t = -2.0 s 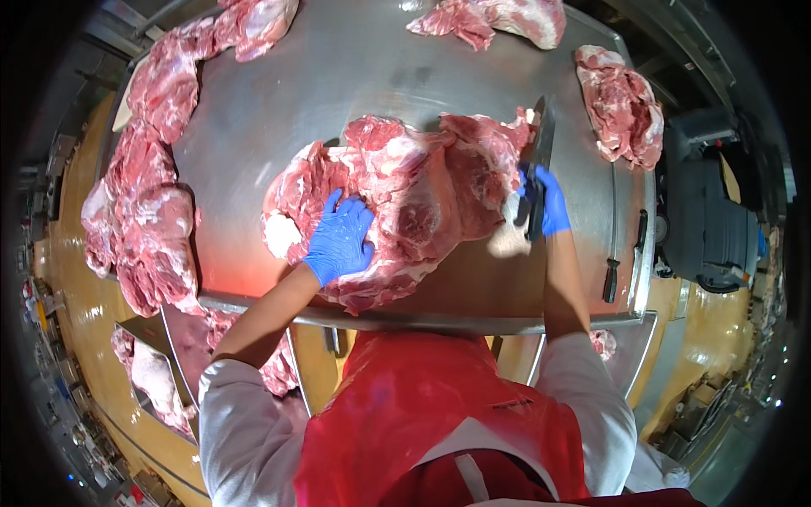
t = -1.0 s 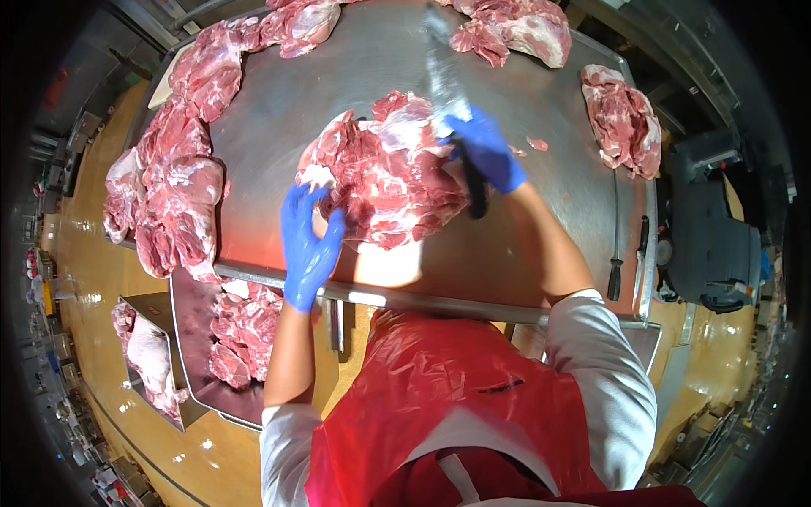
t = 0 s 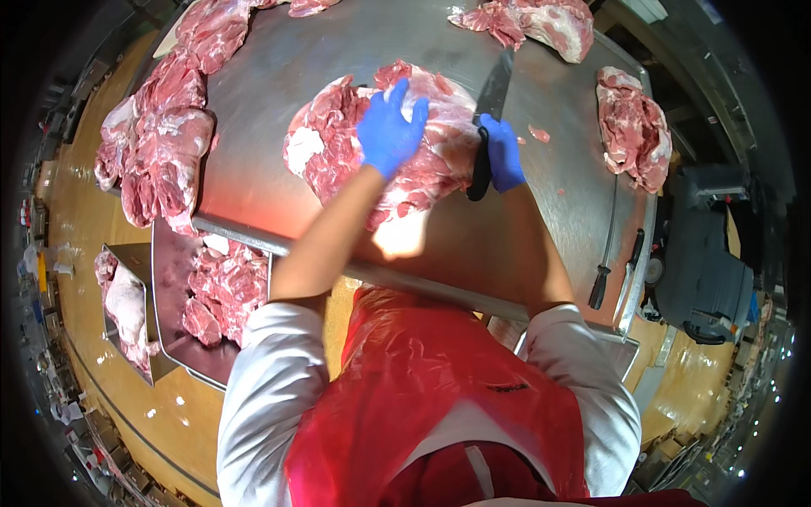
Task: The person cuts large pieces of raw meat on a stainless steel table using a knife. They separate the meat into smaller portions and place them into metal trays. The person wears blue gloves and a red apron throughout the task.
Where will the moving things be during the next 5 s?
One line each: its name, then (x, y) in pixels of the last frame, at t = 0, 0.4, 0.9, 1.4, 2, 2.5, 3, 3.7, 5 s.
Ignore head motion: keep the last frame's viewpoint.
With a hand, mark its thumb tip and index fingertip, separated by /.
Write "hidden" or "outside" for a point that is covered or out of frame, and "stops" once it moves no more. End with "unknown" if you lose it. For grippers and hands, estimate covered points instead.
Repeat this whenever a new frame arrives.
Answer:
large black-handled butcher knife: (489, 117) (527, 119) (497, 139) (515, 252) (465, 103) (438, 195) (429, 138) (486, 321) (420, 115)
large raw meat cut with white fat patch: (380, 143) (409, 136) (411, 142) (407, 146) (408, 148) (404, 153) (411, 151) (439, 194) (397, 159)
left hand: (416, 102)/(391, 79) (428, 100)/(406, 75) (428, 102)/(404, 76) (414, 100)/(391, 78) (413, 112)/(412, 108) (383, 112)/(384, 115) (369, 120)/(376, 109) (352, 141)/(364, 112) (373, 206)/(370, 178)
right hand: (487, 115)/(483, 124) (520, 121)/(516, 126) (505, 157)/(492, 120) (520, 262)/(510, 217) (455, 109)/(451, 86) (440, 217)/(442, 164) (429, 155)/(432, 109) (480, 359)/(494, 327) (416, 119)/(421, 92)

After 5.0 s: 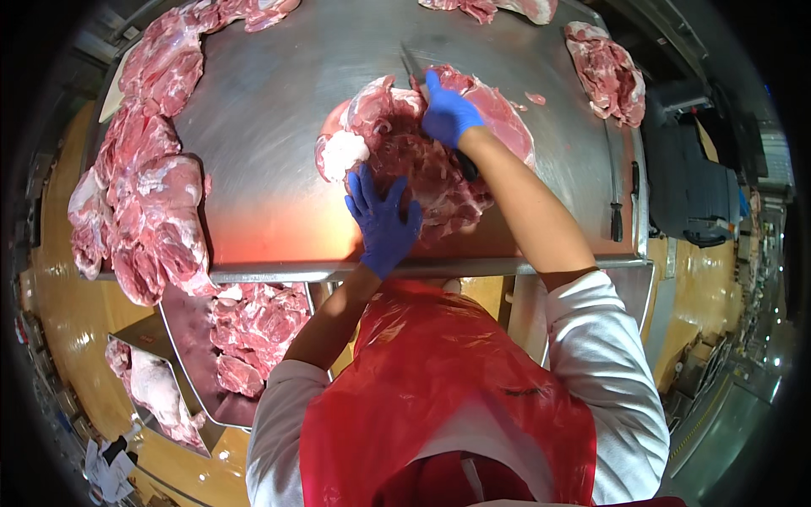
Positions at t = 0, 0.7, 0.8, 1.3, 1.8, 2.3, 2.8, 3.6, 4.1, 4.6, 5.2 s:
large black-handled butcher knife: (433, 104) (463, 174) (461, 170) (450, 181) (436, 117) (450, 190) (495, 266) (532, 173) (541, 177) (474, 188) (526, 260)
large raw meat cut with white fat patch: (418, 152) (429, 156) (433, 155) (432, 149) (434, 147) (433, 150) (378, 173) (340, 202) stops
lean raw meat portion: hidden hidden hidden hidden hidden hidden (475, 142) (458, 161) (467, 179) (498, 185) (508, 182)
left hand: (415, 205)/(405, 178) (409, 199)/(397, 174) (409, 196)/(396, 171) (408, 213)/(400, 178) (432, 233)/(438, 207) (418, 226)/(420, 206) (397, 256)/(403, 243) (403, 180)/(419, 123) (428, 204)/(418, 146) (446, 228)/(441, 191) (446, 209)/(438, 176)
right hand: (432, 109)/(428, 80) (468, 212)/(464, 174) (465, 208)/(460, 168) (466, 214)/(453, 179) (446, 156)/(437, 120) (475, 237)/(471, 204) (509, 272)/(508, 288) (523, 190)/(516, 205) (544, 173)/(536, 183) (472, 194)/(474, 181) (535, 279)/(533, 268)

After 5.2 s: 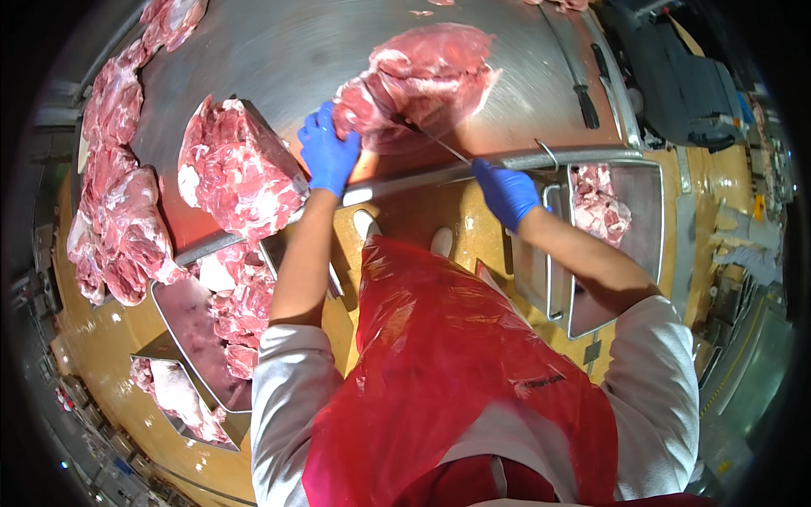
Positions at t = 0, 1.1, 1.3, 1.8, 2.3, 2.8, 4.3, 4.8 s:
large black-handled butcher knife: (466, 161) (464, 146) (474, 157) (424, 98) (453, 154) (430, 134) (556, 188) (467, 56)
lean raw meat portion: (418, 86) (433, 71) (437, 79) (458, 103) (456, 92) (446, 58) (446, 58) (401, 56)
raw meat chunk: hidden hidden hidden hidden (403, 143) (369, 123) (707, 219) hidden
left hand: (355, 133)/(333, 104) (368, 100)/(352, 75) (389, 78)/(375, 71) (384, 114)/(381, 119) (378, 105)/(380, 105) (370, 67)/(370, 68) (655, 180)/(660, 182) (374, 78)/(348, 50)
right hand: (484, 180)/(478, 169) (493, 177)/(495, 170) (503, 195)/(510, 191) (431, 120)/(440, 116) (461, 171)/(466, 161) (435, 157)/(444, 150) (556, 174)/(553, 170) (467, 65)/(464, 70)

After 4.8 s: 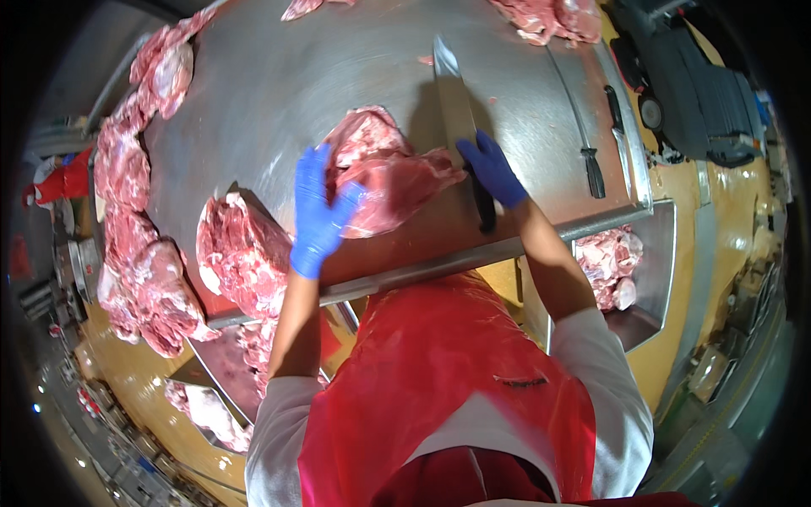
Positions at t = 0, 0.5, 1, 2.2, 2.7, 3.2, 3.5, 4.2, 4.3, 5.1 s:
large black-handled butcher knife: (463, 133) (443, 147) (392, 170) (398, 193) (427, 212) (442, 183) (518, 179) (422, 161) (372, 191) (267, 252)
lean raw meat portion: (384, 171) (356, 162) (364, 143) (372, 132) (372, 132) (372, 132) (387, 134) (364, 197) (321, 253) (258, 371)
small meat scrap: hidden hidden hidden (342, 195) (219, 362) (602, 166) hidden hidden hidden hidden
left hand: (362, 186)/(333, 149) (322, 139)/(311, 131) (365, 201)/(343, 194) (347, 203)/(334, 185) (233, 356)/(208, 347) (572, 198)/(581, 159) (396, 90)/(383, 75) (334, 228)/(314, 197) (302, 287)/(268, 251) (280, 366)/(278, 363)
right hand: (462, 147)/(461, 147) (434, 162)/(435, 163) (416, 181)/(423, 176) (403, 192)/(400, 180) (440, 220)/(445, 223) (459, 205)/(458, 197) (507, 185)/(506, 192) (420, 162)/(409, 166) (372, 198)/(364, 198) (275, 264)/(280, 260)

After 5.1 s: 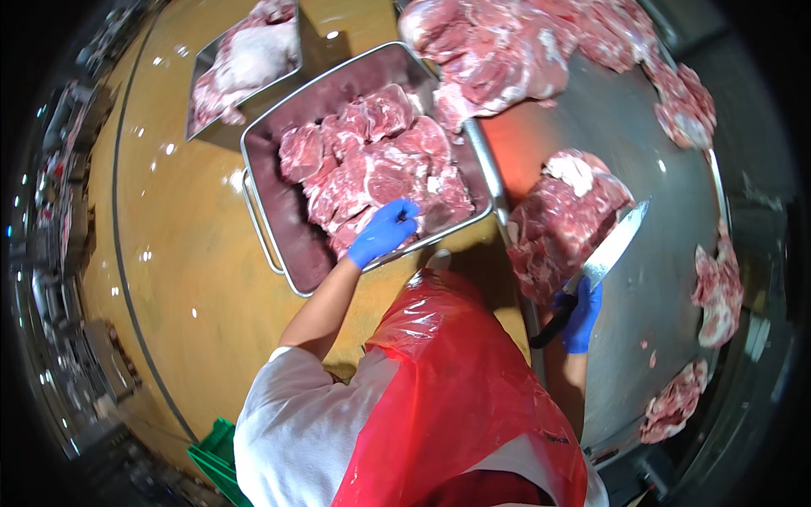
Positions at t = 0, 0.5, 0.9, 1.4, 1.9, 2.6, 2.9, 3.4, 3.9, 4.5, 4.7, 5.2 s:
large black-handled butcher knife: (593, 269) (589, 340) (619, 315) (608, 337) (626, 322) (648, 366) (619, 339) (623, 296) (571, 329) (579, 293) (585, 297) (610, 293)
large raw meat cut with white fat patch: (564, 222) (564, 240) (583, 301) (580, 281) (576, 272) (627, 313) (656, 321) (651, 322) (641, 310) (651, 290) (651, 290) (641, 322)
long fatty meat strip: hidden hidden hidden hidden hidden hidden hidden hidden hidden (609, 272) (609, 272) (612, 295)
left hand: (416, 222)/(416, 215) (571, 192)/(565, 170) (602, 265)/(619, 248) (578, 200)/(586, 201) (580, 215)/(598, 206) (586, 272)/(600, 259) (628, 268)/(634, 255) (630, 258)/(631, 255) (594, 210)/(591, 212) (581, 204)/(582, 199) (566, 245)/(573, 236) (587, 256)/(592, 250)
right hand: (585, 278)/(578, 273) (583, 340)/(579, 333) (614, 317)/(609, 310) (609, 336)/(602, 329) (621, 321)/(617, 316) (645, 363)/(638, 368) (620, 348)/(617, 345) (626, 294)/(648, 282) (561, 350)/(583, 323) (562, 318)/(595, 291) (580, 316)/(604, 291) (604, 298)/(630, 281)

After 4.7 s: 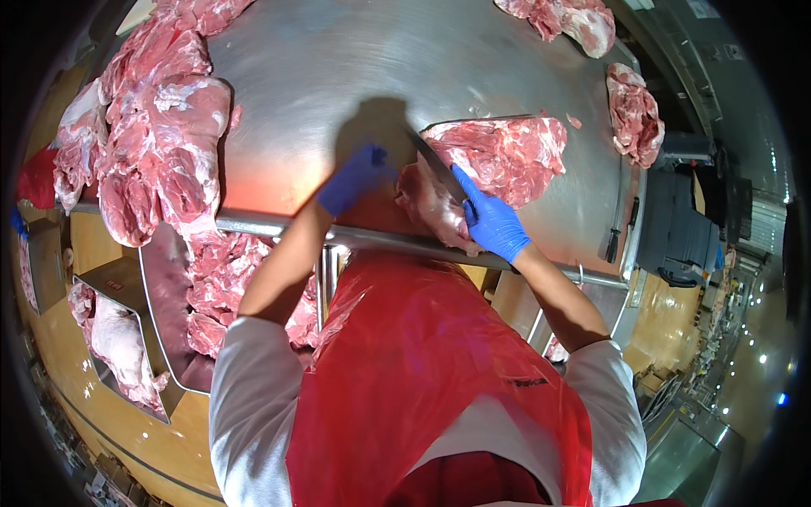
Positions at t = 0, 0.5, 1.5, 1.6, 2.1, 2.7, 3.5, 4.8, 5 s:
large black-handled butcher knife: (454, 190) (470, 154) (470, 203) (453, 167) (496, 164) (502, 134) (459, 176) (433, 204) (428, 215)
large raw meat cut with white fat patch: (488, 171) (520, 158) (489, 146) (482, 131) (457, 133) (391, 147) (415, 115) (441, 139) (441, 151)
long fatty meat strip: (432, 203) (464, 181) (433, 157) (487, 128) (654, 156) hidden hidden hidden hidden
left hand: (392, 170)/(389, 154) (420, 146)/(418, 135) (411, 56)/(410, 45) (478, 28)/(475, 24) (682, 211)/(691, 206) (346, 156)/(321, 143) (354, 160)/(327, 149) (372, 165)/(368, 170) (377, 158)/(371, 166)
right hand: (469, 206)/(461, 164) (471, 164)/(474, 123) (475, 207)/(460, 169) (457, 174)/(443, 137) (509, 230)/(510, 196) (503, 158)/(507, 128) (465, 183)/(458, 146) (442, 212)/(411, 181) (441, 225)/(415, 193)

